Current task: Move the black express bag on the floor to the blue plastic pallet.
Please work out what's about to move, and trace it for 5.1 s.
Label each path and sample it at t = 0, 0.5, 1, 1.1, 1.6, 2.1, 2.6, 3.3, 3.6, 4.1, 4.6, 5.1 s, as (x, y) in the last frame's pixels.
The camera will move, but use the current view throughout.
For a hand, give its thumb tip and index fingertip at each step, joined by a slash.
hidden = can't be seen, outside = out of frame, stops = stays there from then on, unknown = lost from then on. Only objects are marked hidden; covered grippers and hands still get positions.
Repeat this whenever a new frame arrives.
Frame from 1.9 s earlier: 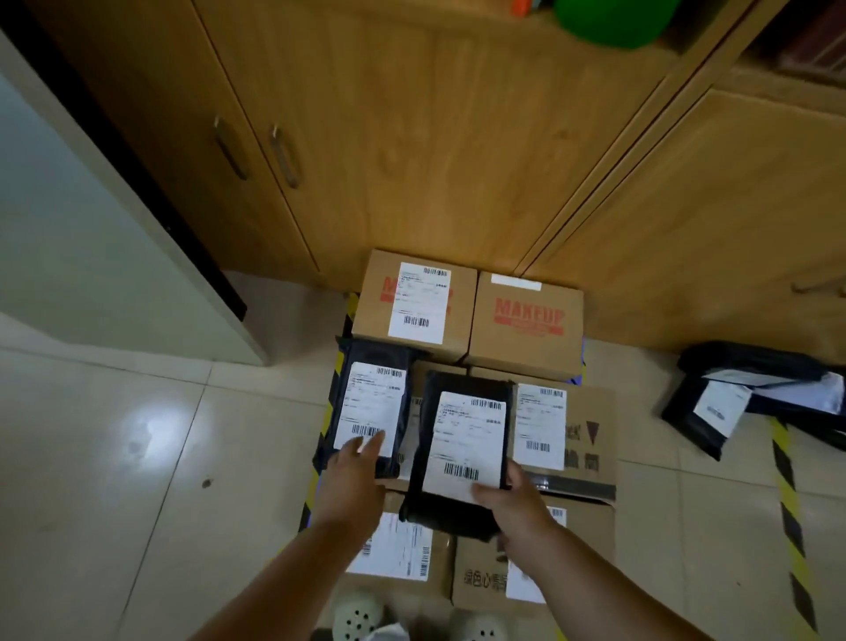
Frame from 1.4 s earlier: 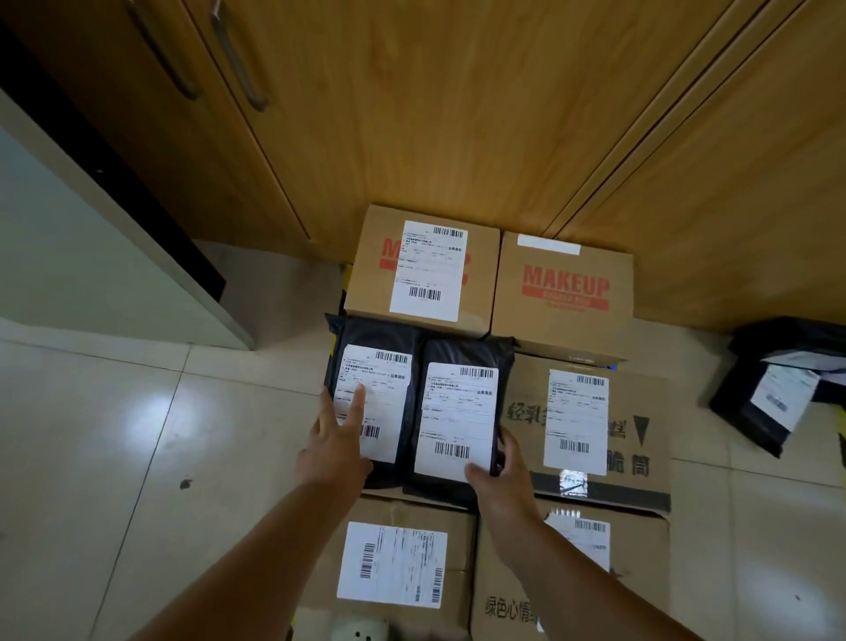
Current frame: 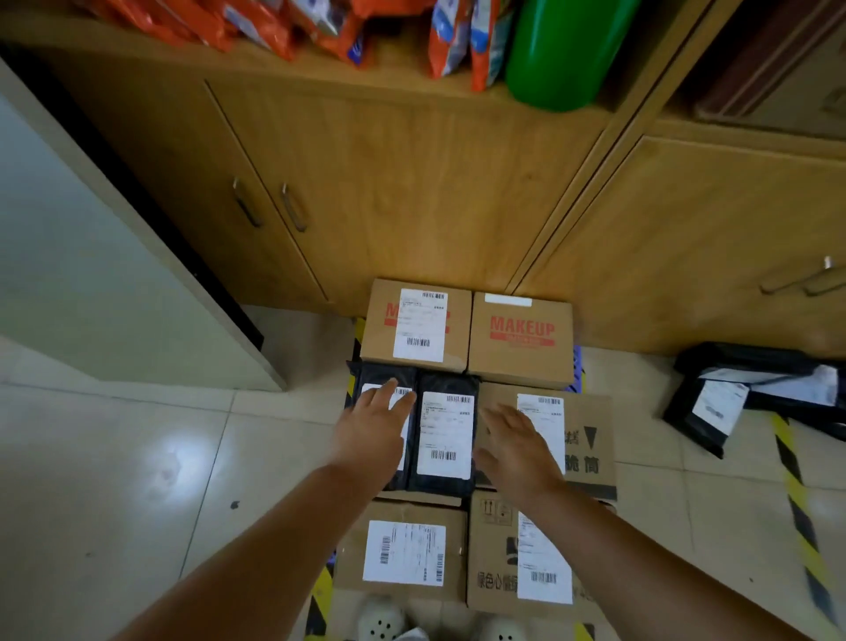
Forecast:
left hand: (393, 429)/(409, 378) (637, 568)/(627, 448) unknown
right hand: (473, 444)/(482, 398) outside/(831, 484) unknown

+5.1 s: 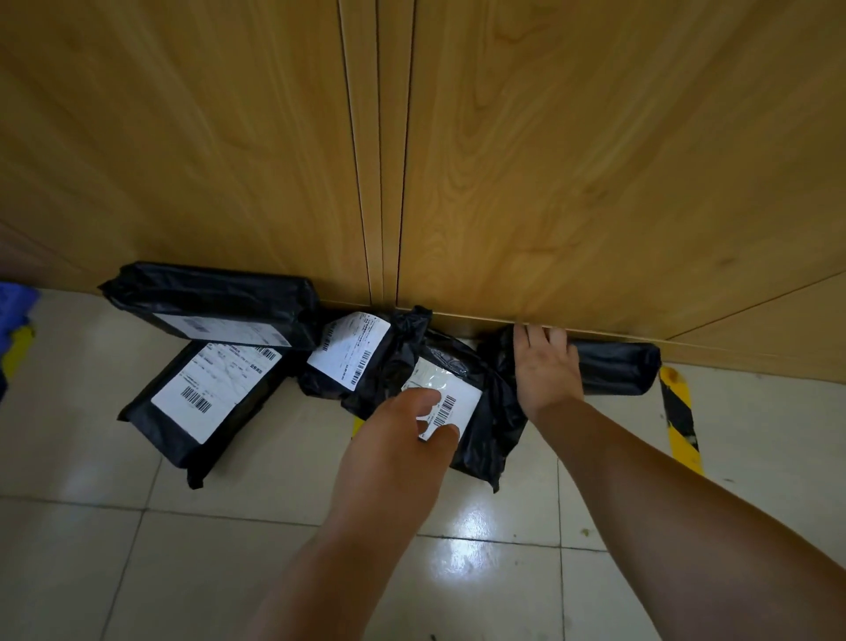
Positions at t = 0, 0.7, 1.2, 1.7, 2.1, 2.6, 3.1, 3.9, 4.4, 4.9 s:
black express bag with white label: (582, 363) (605, 382) hidden hidden hidden hidden hidden hidden hidden hidden
left hand: (444, 418)/(440, 382) (494, 449)/(444, 393) unknown
right hand: (528, 372)/(522, 317) (601, 428)/(592, 356) unknown

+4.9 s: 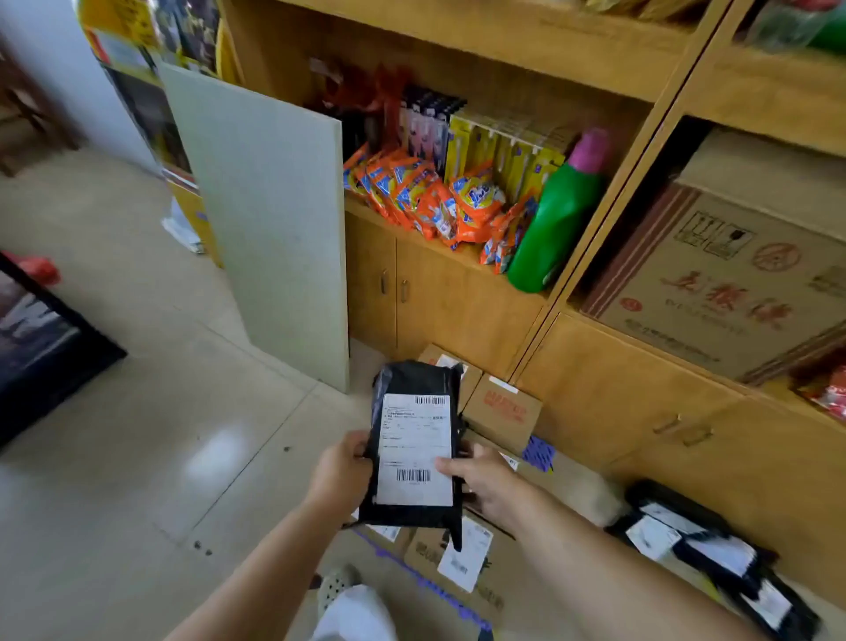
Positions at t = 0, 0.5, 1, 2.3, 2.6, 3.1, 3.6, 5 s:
black express bag with white label: (415, 447) (459, 480) (473, 487) (465, 465) stops
left hand: (355, 464)/(378, 441) (384, 442)/(392, 416) (399, 466)/(412, 443) (404, 464)/(426, 438) (408, 447)/(431, 424) (437, 398)/(454, 381) (488, 389)/(504, 366) outside
right hand: (432, 462)/(441, 450) (460, 486)/(465, 481) (470, 488)/(477, 489) (445, 472)/(463, 437) (473, 469)/(483, 432) (493, 448)/(513, 420) (577, 493)/(612, 460) outside

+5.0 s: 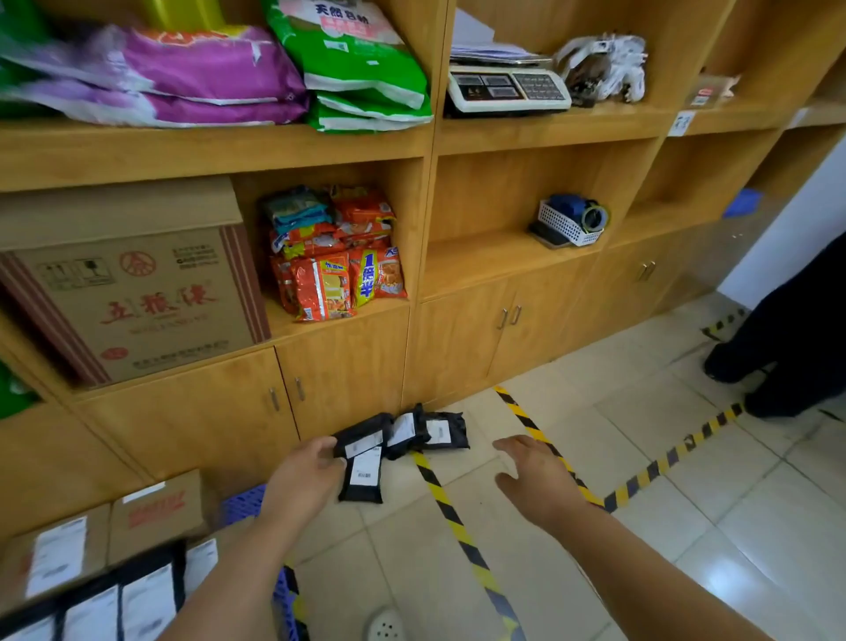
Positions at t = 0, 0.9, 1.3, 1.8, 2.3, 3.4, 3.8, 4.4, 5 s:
black express bag with white label: (361, 435) (361, 435) (361, 435) (361, 435) (358, 434) (350, 410) (343, 377) (332, 350) (403, 372)
left hand: (343, 453)/(334, 434) (363, 349)/(353, 347) (377, 363)/(373, 360) (367, 415)/(359, 413) (361, 441)/(355, 438) (356, 399)/(335, 388) (345, 366)/(319, 349) (341, 328)/(333, 333) (435, 364)/(404, 370)
right hand: (499, 467)/(491, 435) (450, 335)/(439, 330) (437, 340)/(426, 339) (406, 394)/(404, 396) (381, 412)/(384, 409) (375, 378)/(373, 378) (362, 327)/(357, 330) (375, 303)/(370, 302) (450, 347)/(433, 343)

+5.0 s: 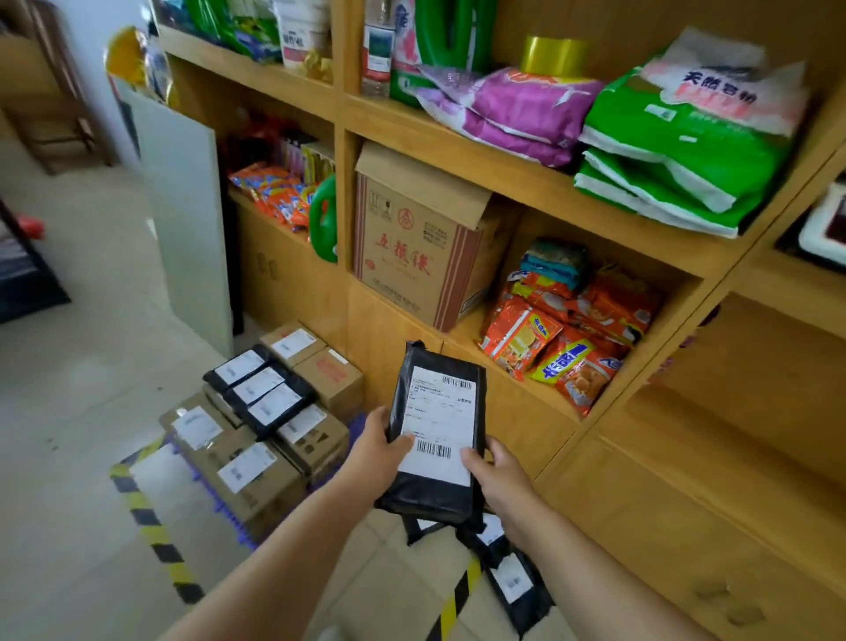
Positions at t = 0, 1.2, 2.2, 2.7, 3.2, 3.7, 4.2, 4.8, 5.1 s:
black express bag with white label: (436, 434) (107, 454) (222, 335) (257, 385) (292, 422) (298, 426) stops
left hand: (411, 430)/(395, 407) (44, 445)/(62, 438) (187, 322)/(206, 320) (217, 354)/(239, 348) (238, 398)/(265, 386) (248, 413)/(271, 388) (250, 376)/(249, 348) (248, 381)/(250, 353) (251, 384)/(257, 357)
right hand: (459, 448)/(468, 435) (103, 470)/(121, 463) (216, 336)/(222, 346) (247, 391)/(260, 396) (281, 429)/(299, 429) (287, 433)/(301, 428) (266, 400)/(298, 395) (265, 391)/(298, 397) (265, 388)/(298, 394)

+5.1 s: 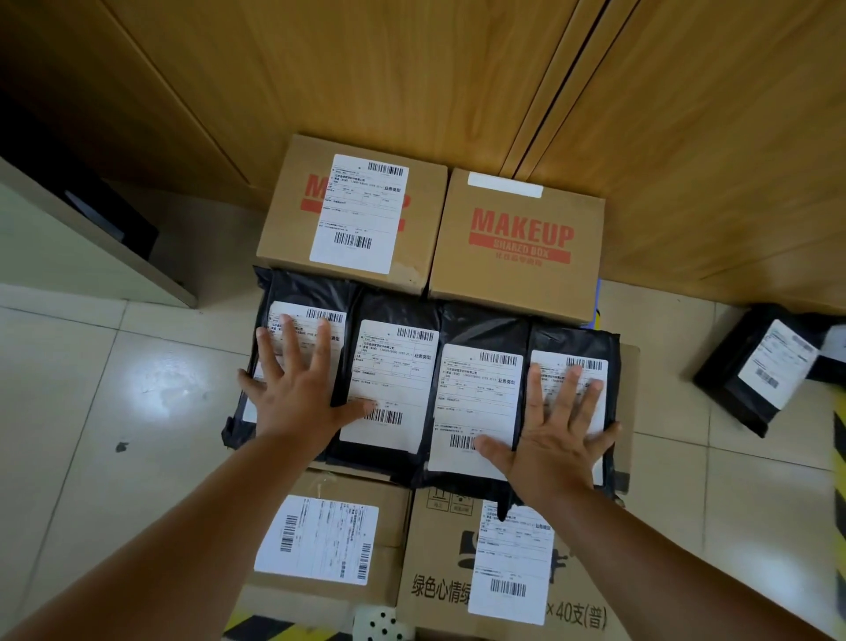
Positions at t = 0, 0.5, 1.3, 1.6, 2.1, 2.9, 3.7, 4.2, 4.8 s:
black express bag with white label: (765, 367) (765, 367) (765, 367) (765, 367) (765, 367) (765, 367) (765, 367) (770, 372) outside
left hand: (378, 400)/(319, 315) (453, 432)/(443, 345) (504, 464)/(511, 399) (845, 572)/(833, 441) outside outside (778, 402)/(763, 366) (772, 401)/(746, 372) outside
right hand: (480, 427)/(539, 365) (472, 419)/(534, 362) (770, 497)/(839, 403) outside outside outside (817, 427)/(809, 402) (796, 411)/(782, 394) outside

